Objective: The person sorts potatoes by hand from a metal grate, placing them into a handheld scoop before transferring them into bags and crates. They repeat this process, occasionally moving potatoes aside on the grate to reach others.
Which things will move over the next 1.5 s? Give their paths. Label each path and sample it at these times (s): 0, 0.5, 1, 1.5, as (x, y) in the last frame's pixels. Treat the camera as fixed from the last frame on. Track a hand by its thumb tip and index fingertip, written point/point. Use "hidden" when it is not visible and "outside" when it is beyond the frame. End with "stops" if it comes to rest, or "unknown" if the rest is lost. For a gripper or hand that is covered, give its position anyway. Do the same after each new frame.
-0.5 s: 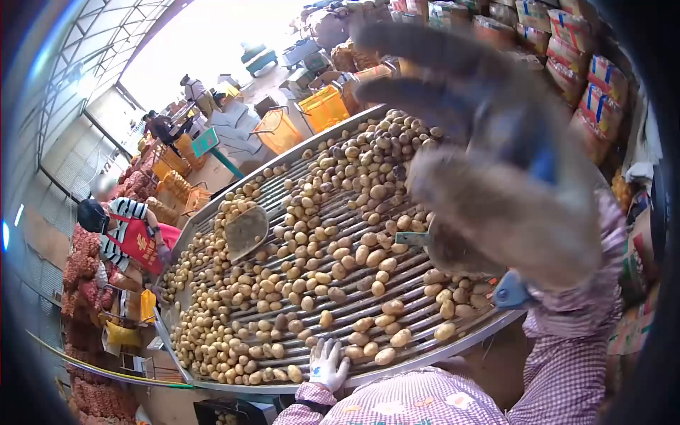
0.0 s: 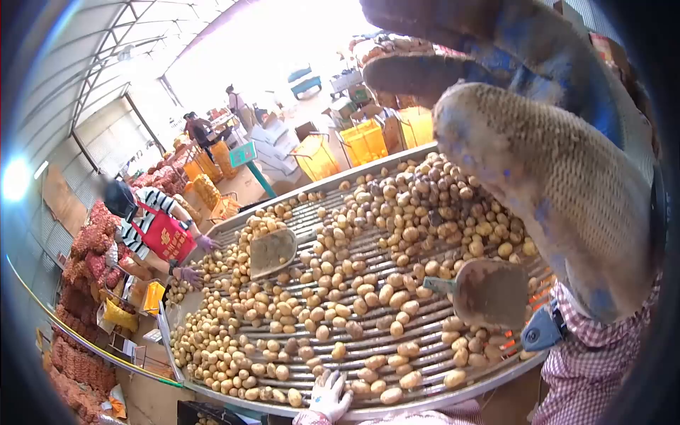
right hand: (551, 230)/(556, 138) (516, 222)/(520, 162) (402, 304)/(400, 294) (395, 310)/(407, 291)

